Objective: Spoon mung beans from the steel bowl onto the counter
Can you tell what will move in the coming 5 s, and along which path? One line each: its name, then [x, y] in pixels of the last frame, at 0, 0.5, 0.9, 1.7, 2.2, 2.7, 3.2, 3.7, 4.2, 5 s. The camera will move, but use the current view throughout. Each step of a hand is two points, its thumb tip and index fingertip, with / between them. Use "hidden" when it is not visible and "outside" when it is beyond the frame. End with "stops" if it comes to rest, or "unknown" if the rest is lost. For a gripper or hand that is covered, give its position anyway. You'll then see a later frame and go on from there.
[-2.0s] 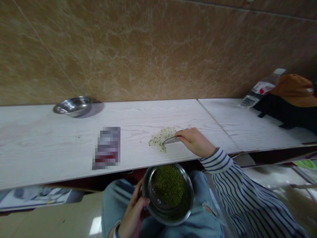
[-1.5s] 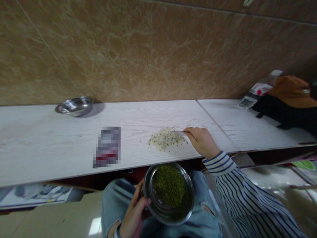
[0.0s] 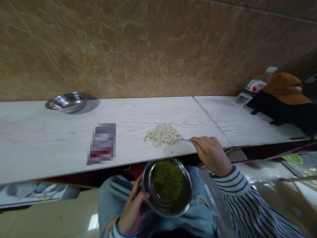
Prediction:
metal spoon: [186, 140] [193, 138] [191, 143] [194, 145] [189, 148] [189, 150] [190, 151] [191, 151] [187, 151] [174, 150]
right hand: [193, 143]/[190, 141] [201, 141]/[197, 138] [199, 146]/[195, 142] [200, 148]/[197, 144] [196, 152]/[193, 148] [196, 155]/[193, 149] [199, 156]/[195, 150] [199, 156]/[195, 151] [195, 155]/[191, 151] [181, 153]/[177, 148]

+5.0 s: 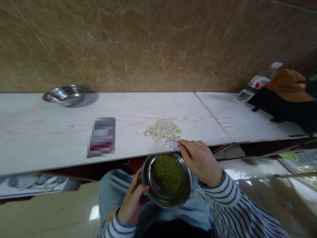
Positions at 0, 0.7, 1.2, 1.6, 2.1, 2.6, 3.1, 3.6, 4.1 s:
metal spoon: [174, 144] [171, 146] [173, 152] [181, 142] [169, 134] [175, 122] [171, 131] [172, 140] [178, 141]
left hand: [148, 184]/[144, 166] [146, 183]/[142, 165] [142, 186]/[138, 167] [144, 186]/[140, 167] [143, 183]/[139, 167] [144, 183]/[140, 167] [145, 184]/[140, 167] stops
right hand: [182, 147]/[177, 143] [180, 149]/[174, 145] [183, 154]/[177, 150] [192, 144]/[186, 142] [178, 132]/[173, 133] [182, 124]/[178, 122] [179, 133]/[175, 131] [181, 140]/[175, 139] [188, 144]/[183, 142]

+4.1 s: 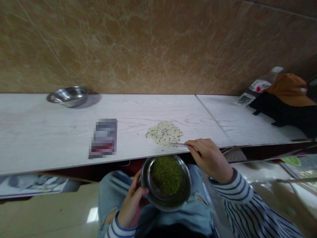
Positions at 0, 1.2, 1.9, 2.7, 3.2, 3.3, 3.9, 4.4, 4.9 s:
metal spoon: [179, 143] [182, 142] [186, 143] [189, 150] [189, 150] [189, 149] [187, 149] stops
right hand: [189, 147]/[184, 144] [191, 146]/[186, 142] [194, 149]/[189, 144] [199, 154]/[194, 150] [200, 154]/[194, 150] [199, 154]/[194, 149] [197, 153]/[192, 149] stops

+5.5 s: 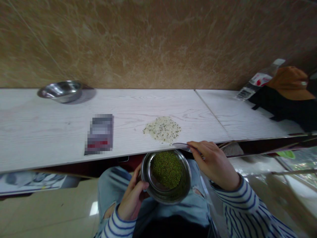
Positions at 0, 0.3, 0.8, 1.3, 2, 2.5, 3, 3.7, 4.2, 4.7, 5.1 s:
metal spoon: [182, 145] [182, 143] [180, 144] [177, 145] [168, 132] [170, 125] [169, 132] [173, 137] [181, 138] [182, 142] [181, 142]
left hand: [148, 181]/[144, 163] [146, 181]/[142, 163] [145, 182]/[141, 163] [142, 183]/[138, 165] [141, 180]/[137, 164] [143, 180]/[139, 163] [142, 181]/[139, 164] [144, 182]/[140, 164] stops
right hand: [192, 149]/[187, 144] [191, 147]/[186, 142] [189, 148]/[185, 143] [186, 149]/[180, 145] [175, 132]/[170, 129] [178, 127]/[173, 124] [179, 133]/[172, 131] [183, 139]/[177, 137] [191, 141]/[185, 138] [192, 144]/[186, 140] [192, 145]/[186, 141]

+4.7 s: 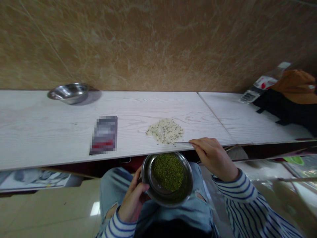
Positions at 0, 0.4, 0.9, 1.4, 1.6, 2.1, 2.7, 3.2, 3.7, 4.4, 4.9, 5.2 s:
steel bowl of green mung beans: [167, 178] [167, 179] [167, 179] [168, 178] [169, 179] [170, 178] [166, 180] [162, 184] [162, 182] [162, 179] [164, 175] [167, 174]
metal spoon: [184, 144] [184, 145] [183, 146] [193, 139] [194, 139] [191, 144] [188, 152] [192, 152] [176, 146] [165, 134] [165, 129] [170, 125]
left hand: [148, 183]/[145, 165] [148, 183]/[144, 165] [148, 183]/[145, 165] [149, 183]/[146, 165] [150, 183]/[146, 165] [151, 183]/[147, 164] [147, 189]/[144, 167] [144, 195]/[141, 174] [144, 190]/[140, 172] [143, 186]/[139, 169] [146, 177]/[140, 163] [149, 177]/[144, 165]
right hand: [194, 146]/[188, 143] [195, 147]/[188, 144] [194, 149]/[187, 145] [202, 145]/[196, 141] [204, 143]/[199, 139] [201, 147]/[195, 143] [199, 156]/[192, 152] [201, 155]/[196, 149] [185, 151]/[179, 145] [172, 134]/[167, 131] [173, 128]/[167, 126] [180, 127]/[172, 124]

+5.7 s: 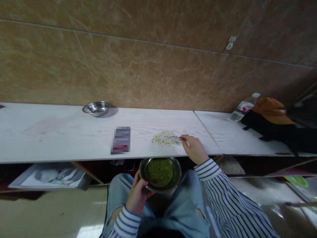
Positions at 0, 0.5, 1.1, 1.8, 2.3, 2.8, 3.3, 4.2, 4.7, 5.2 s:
steel bowl of green mung beans: [160, 174] [161, 177] [156, 174] [153, 173] stops
metal spoon: [176, 138] [175, 139] [171, 135] [166, 134] [159, 137] [156, 142] [159, 145] [161, 145] [164, 150] [163, 149]
left hand: [148, 183]/[144, 169] [148, 187]/[144, 172] [143, 182]/[138, 170] [140, 178]/[134, 167] stops
right hand: [183, 142]/[179, 139] [181, 142]/[177, 139] [177, 138]/[173, 135] [171, 137]/[168, 134] [165, 139]/[162, 136] [164, 143]/[159, 141] [166, 146]/[162, 144] [168, 146]/[163, 144] [171, 151]/[167, 149] [170, 150]/[166, 148]

